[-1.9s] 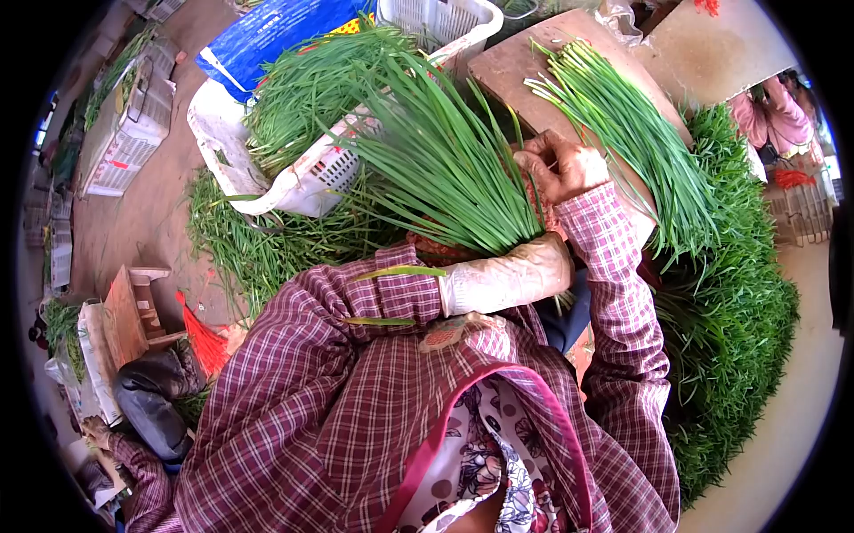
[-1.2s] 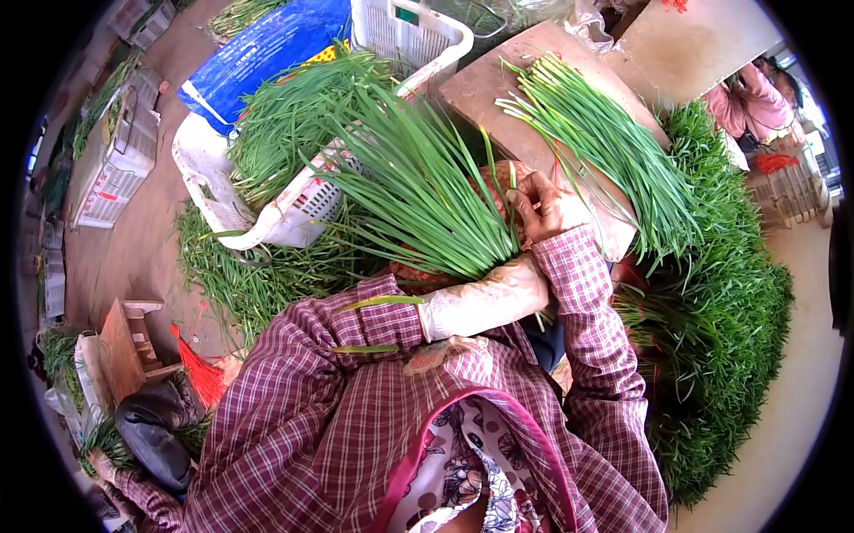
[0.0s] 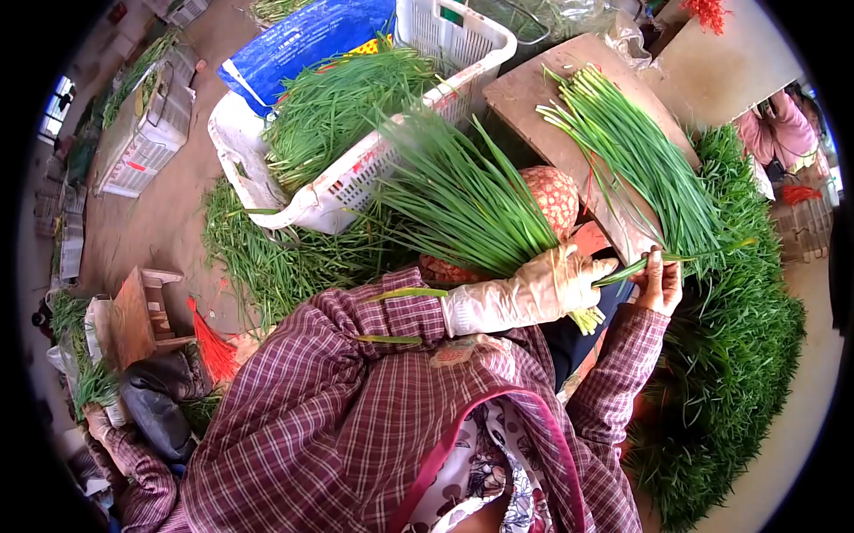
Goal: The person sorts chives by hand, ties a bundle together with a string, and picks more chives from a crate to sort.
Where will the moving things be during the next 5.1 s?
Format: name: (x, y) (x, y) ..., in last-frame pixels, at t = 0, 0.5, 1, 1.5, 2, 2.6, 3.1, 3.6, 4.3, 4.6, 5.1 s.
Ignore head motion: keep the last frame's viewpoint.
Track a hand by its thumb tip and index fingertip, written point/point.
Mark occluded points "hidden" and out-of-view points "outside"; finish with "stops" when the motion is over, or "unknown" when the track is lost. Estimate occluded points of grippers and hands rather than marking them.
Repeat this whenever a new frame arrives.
bunch of trimmed green chives: (478, 207) (458, 190) (449, 190) (471, 208) (467, 200) (447, 188) (455, 217) (462, 194) stops
left hand: (584, 301)/(604, 281) (542, 303)/(576, 291) (530, 302)/(533, 293) (572, 288)/(575, 281) (548, 307)/(553, 299) (536, 320)/(565, 314) (569, 322)/(588, 313) (548, 314)/(565, 309) (561, 318)/(590, 308) (567, 314)/(593, 302) (547, 326)/(573, 322)
right hand: (658, 252)/(656, 252) (514, 217)/(502, 209) (483, 184)/(496, 176) (579, 170)/(585, 171) (572, 200)/(547, 190) (465, 188)/(477, 181) (455, 151)/(435, 142) (510, 214)/(512, 207) (517, 212)/(518, 197) (526, 214)/(525, 208) (523, 231)/(521, 226)

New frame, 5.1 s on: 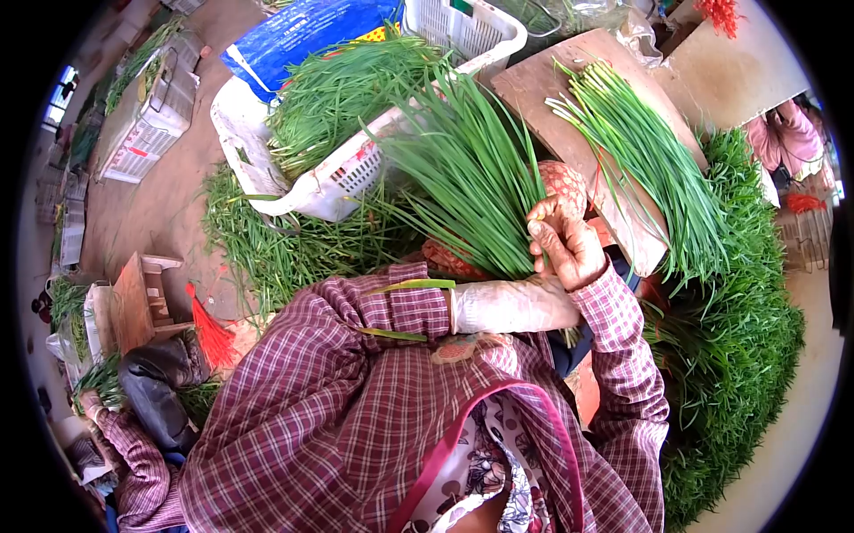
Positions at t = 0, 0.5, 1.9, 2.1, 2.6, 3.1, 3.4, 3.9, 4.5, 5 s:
bunch of trimmed green chives: (474, 187) (487, 182) (732, 94) (691, 119) (647, 115) (649, 119) (649, 119) hidden hidden hidden
single chive stalk: hidden hidden hidden hidden (571, 80) (553, 50) outside (696, 59) (654, 159) (723, 134)
left hand: (553, 325)/(580, 321) (546, 335)/(581, 322) outside (554, 47)/(545, 49) (562, 58)/(558, 66) (513, 9)/(512, 12) outside outside (660, 115)/(659, 107) (543, 100)/(523, 80)
right hand: (533, 226)/(531, 221) (526, 236)/(521, 236) (739, 145)/(760, 104) (698, 154)/(714, 115) (652, 138)/(665, 104) (644, 140)/(658, 93) (631, 137)/(655, 100) (794, 114)/(783, 83) (651, 166)/(618, 158) (726, 150)/(724, 144)

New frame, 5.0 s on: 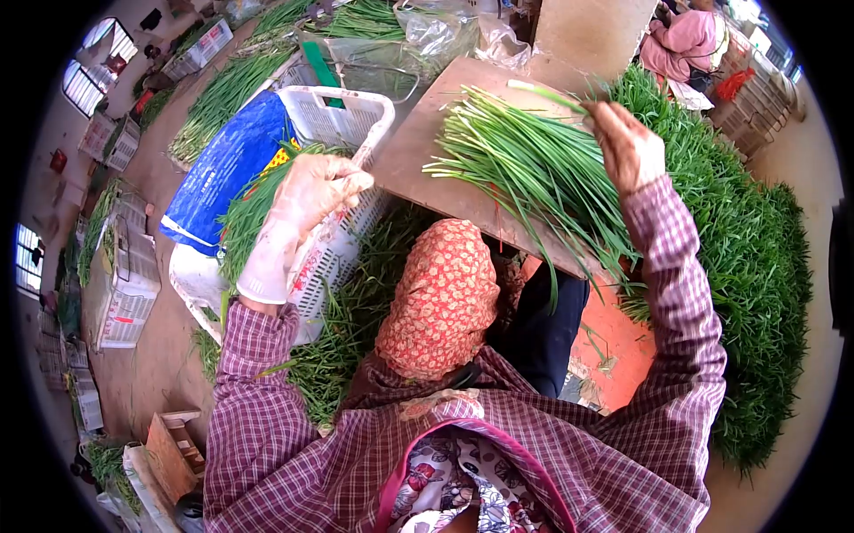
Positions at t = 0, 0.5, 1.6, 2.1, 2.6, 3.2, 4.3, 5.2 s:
bunch of untrimmed green chives: hidden hidden hidden hidden (363, 205) (364, 201) (307, 157) (227, 114)
left hand: (384, 193)/(368, 180) (496, 190)/(516, 117) (251, 244)/(253, 236) (348, 168)/(339, 166) (381, 180)/(358, 166) (380, 181)/(355, 162) (296, 164)/(288, 150) (217, 145)/(218, 132)
right hand: (586, 119)/(585, 112) (515, 121)/(512, 112) (368, 146)/(363, 139) (380, 172)/(377, 171) (397, 172)/(394, 173) (402, 178)/(396, 177) (313, 132)/(337, 107) (169, 116)/(176, 81)

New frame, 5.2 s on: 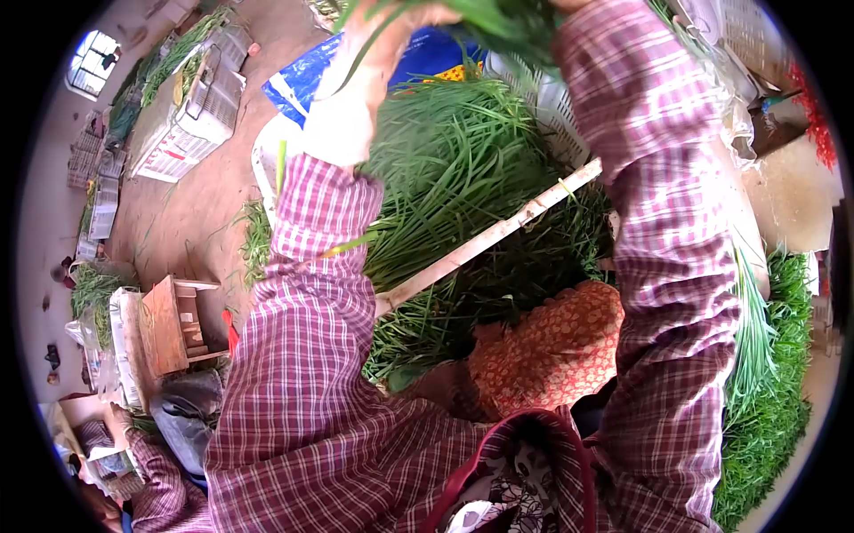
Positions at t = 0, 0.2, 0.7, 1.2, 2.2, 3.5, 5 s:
bunch of untrimmed green chives: (500, 20) (441, 111) (399, 187) (407, 184) (395, 195) (665, 176) (584, 307)
left hand: (438, 50)/(438, 25) (421, 124)/(411, 110) (379, 179)/(367, 144) (376, 174)/(359, 140) (375, 170)/(365, 154) (323, 186)/(327, 180) (312, 224)/(301, 192)
right hand: outside (366, 72)/(398, 24) (363, 148)/(380, 122) (359, 165)/(372, 130) (373, 163)/(380, 146) (816, 146)/(801, 130) (745, 233)/(737, 203)

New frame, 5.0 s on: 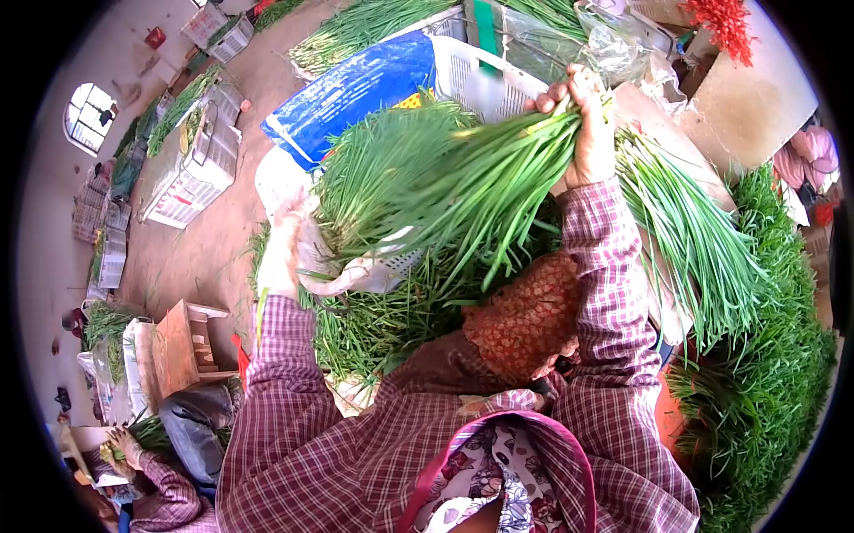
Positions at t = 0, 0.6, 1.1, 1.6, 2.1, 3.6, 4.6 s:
bunch of untrimmed green chives: (494, 173) (497, 289) (426, 271) (411, 238) (385, 232) (364, 219) (355, 229)
left hand: (314, 199)/(305, 185) (463, 343)/(517, 270) (437, 333)/(439, 270) (424, 296)/(423, 252) (386, 296)/(387, 259) (355, 245)/(347, 200) (314, 248)/(361, 195)
right hand: (577, 79)/(568, 70) (576, 110)/(549, 103) (579, 170)/(530, 121) (496, 180)/(494, 156) (582, 124)/(576, 112) (463, 201)/(447, 168) (487, 156)/(491, 152)

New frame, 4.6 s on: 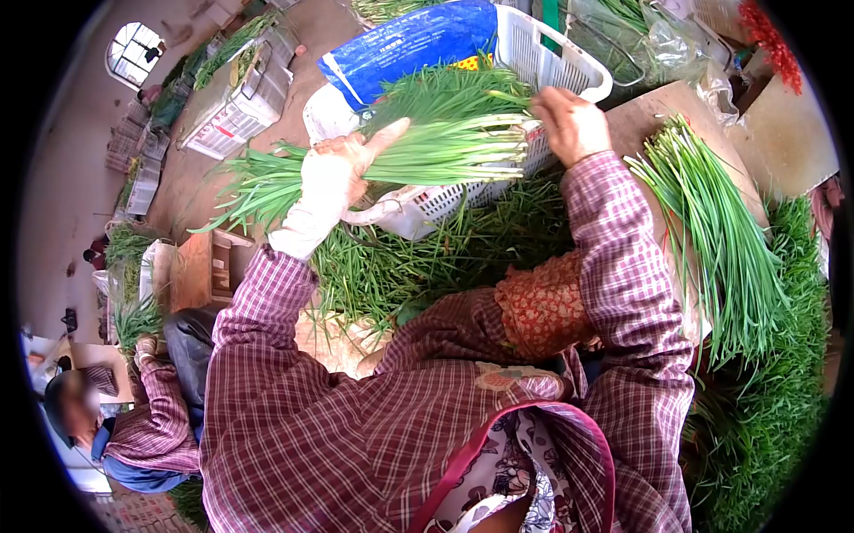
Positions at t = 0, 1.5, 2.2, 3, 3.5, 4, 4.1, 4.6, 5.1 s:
bunch of untrimmed green chives: (394, 155) (375, 161) (398, 146) (414, 164) (390, 162) (452, 121) (497, 125) (508, 142) (489, 146)
left hand: (349, 169)/(405, 122) (350, 162)/(387, 121) (382, 185)/(384, 162) (396, 214)/(411, 201) (383, 207)/(397, 194) (447, 152)/(435, 135) (480, 169)/(448, 132) (382, 111)/(394, 101) (450, 51)/(431, 33)
right hand: (535, 108)/(540, 106) (508, 196)/(509, 165) (538, 140)/(536, 133) (513, 116)/(523, 111) (598, 137)/(604, 137) (455, 147)/(492, 109) (453, 135)/(486, 109) (487, 146)/(486, 120) (467, 163)/(464, 132)

